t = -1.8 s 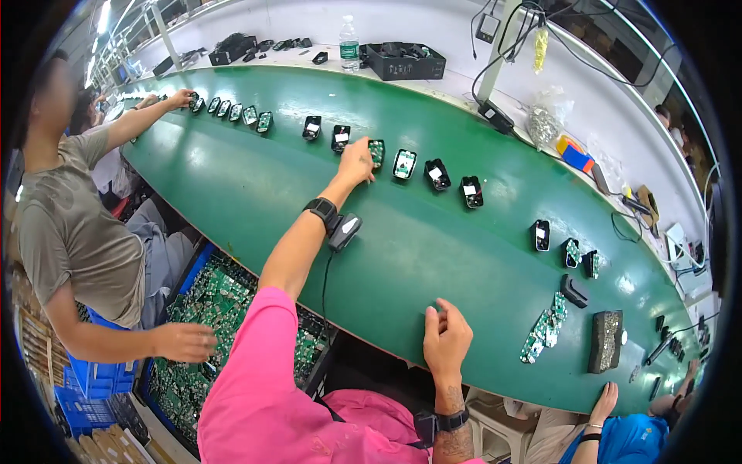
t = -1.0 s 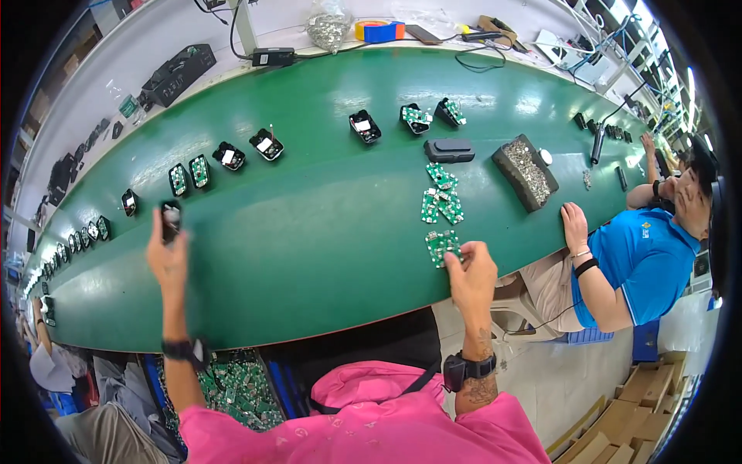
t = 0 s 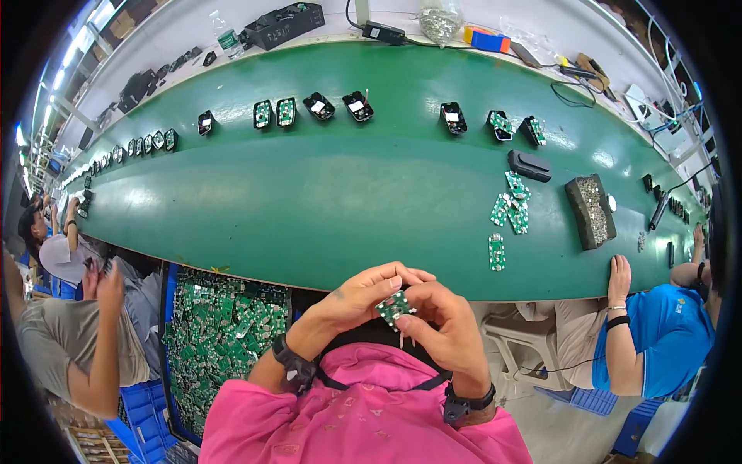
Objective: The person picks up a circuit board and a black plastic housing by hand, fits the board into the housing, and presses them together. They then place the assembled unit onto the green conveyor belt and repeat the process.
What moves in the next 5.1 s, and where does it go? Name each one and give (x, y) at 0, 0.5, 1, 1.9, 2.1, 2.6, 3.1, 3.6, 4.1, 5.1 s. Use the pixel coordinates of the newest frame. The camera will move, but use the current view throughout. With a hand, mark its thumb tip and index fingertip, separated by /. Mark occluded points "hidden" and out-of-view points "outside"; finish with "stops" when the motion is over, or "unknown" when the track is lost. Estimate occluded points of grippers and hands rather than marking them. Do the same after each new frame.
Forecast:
black plastic housing: (407, 259) (400, 271) (398, 275) (399, 278) (401, 277) (391, 269) (406, 270) (410, 279) (401, 278) (396, 280)
green circuit board: (395, 307) (429, 308) (419, 295) (448, 283) (425, 286) (410, 296) (407, 286) (407, 294) (401, 294) (397, 292)
left hand: (400, 286)/(420, 285) (391, 275)/(402, 243) (393, 281)/(397, 252) (392, 289)/(395, 251) (395, 292)/(397, 251) (371, 275)/(385, 243) (401, 291)/(398, 244) (402, 299)/(406, 255) (395, 301)/(394, 253) (398, 301)/(396, 259)
right hand: (398, 325)/(398, 315) (429, 320)/(439, 300) (427, 299)/(443, 278) (461, 290)/(458, 280) (440, 289)/(439, 284) (413, 304)/(428, 289) (412, 295)/(433, 277) (422, 290)/(416, 292) (414, 299)/(419, 299) (414, 293)/(417, 297)

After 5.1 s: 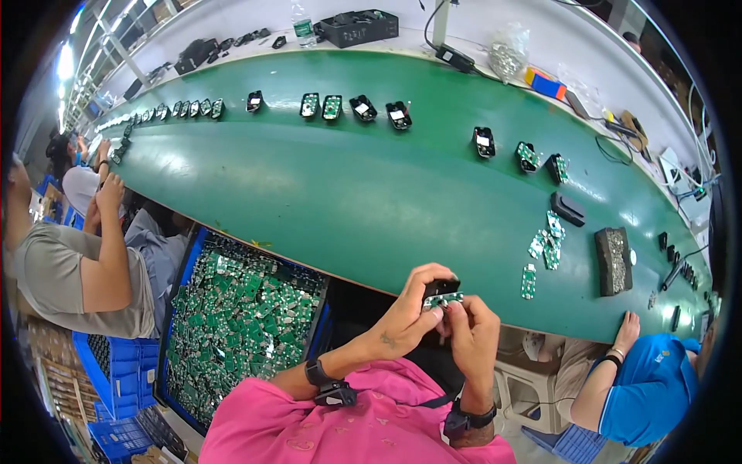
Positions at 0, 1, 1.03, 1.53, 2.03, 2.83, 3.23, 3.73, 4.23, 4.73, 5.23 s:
black plastic housing: (441, 290) (453, 294) (454, 294) (446, 289) (441, 282) (442, 272) (435, 260) (414, 123) stops
green circuit board: (442, 300) (452, 293) (452, 294) (446, 289) (441, 282) (442, 272) (435, 260) (414, 123) (417, 116) stops
black plastic housing: (399, 115) (399, 115) (399, 115) (399, 115) (399, 115) (399, 115) (399, 115) (399, 115) (395, 99) (471, 246) (481, 259)
green circuit board: (529, 281) (529, 281) (529, 281) (529, 281) (529, 281) (529, 281) (529, 281) (529, 281) (523, 280) (502, 259) (493, 268)
left hand: (437, 311)/(446, 270) (436, 305)/(450, 264) (437, 305)/(450, 266) (435, 288)/(442, 266) (429, 277)/(439, 261) (432, 266)/(438, 249) (428, 255)/(435, 240) (410, 124)/(410, 118) (375, 131)/(366, 102) (461, 280)/(464, 225) (465, 289)/(478, 237)
right hand: (452, 306)/(453, 311) (453, 297)/(461, 311) (453, 296)/(462, 309) (448, 286)/(459, 303) (445, 278)/(451, 260) (446, 265)/(449, 247) (442, 259)/(444, 234) (438, 234)/(445, 223) (520, 288)/(534, 286) (510, 270)/(508, 258) (505, 274)/(502, 262)

